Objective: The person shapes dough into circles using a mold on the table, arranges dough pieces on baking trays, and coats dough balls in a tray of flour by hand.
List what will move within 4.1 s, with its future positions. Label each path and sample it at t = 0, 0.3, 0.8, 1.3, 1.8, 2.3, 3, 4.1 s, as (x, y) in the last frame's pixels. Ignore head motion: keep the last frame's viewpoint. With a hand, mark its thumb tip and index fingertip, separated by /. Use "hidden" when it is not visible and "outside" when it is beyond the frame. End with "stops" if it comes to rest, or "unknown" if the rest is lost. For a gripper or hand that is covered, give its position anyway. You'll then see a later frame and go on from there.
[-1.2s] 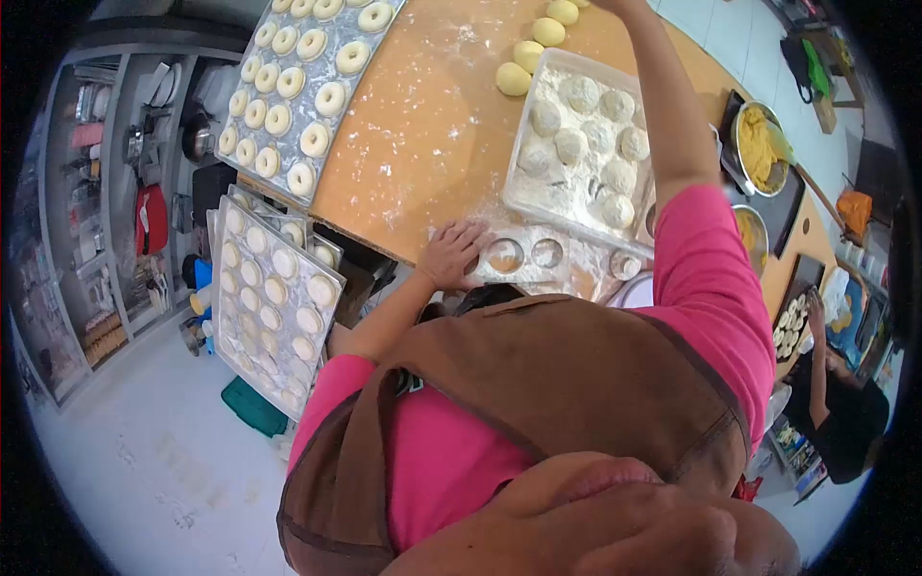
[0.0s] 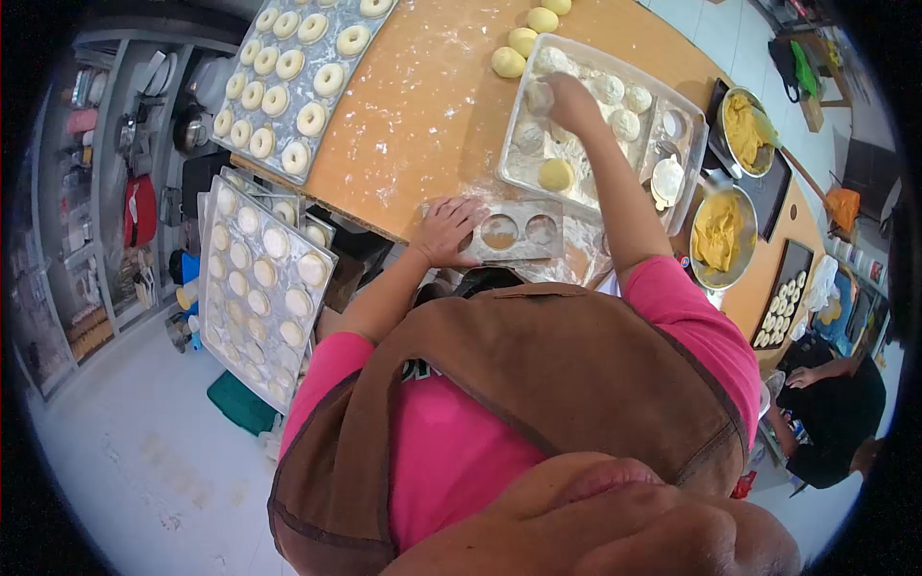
yellow dough ball: (555, 174) (555, 174) (555, 174) (555, 174) (555, 174) (555, 174) (522, 155) (572, 154)
flour-coated dough ball: (529, 138) (529, 138) (531, 128) (534, 110) stops
flour-coated dough ball: (560, 131) (560, 131) (561, 133) (562, 134) (564, 136) (577, 83) stops
right hand: (554, 103)/(545, 79) (544, 98)/(541, 75) (550, 134)/(531, 113) (548, 120)/(541, 104) (573, 140)/(563, 128) (565, 96)/(573, 81) (527, 160)/(517, 136) (566, 162)/(570, 147)

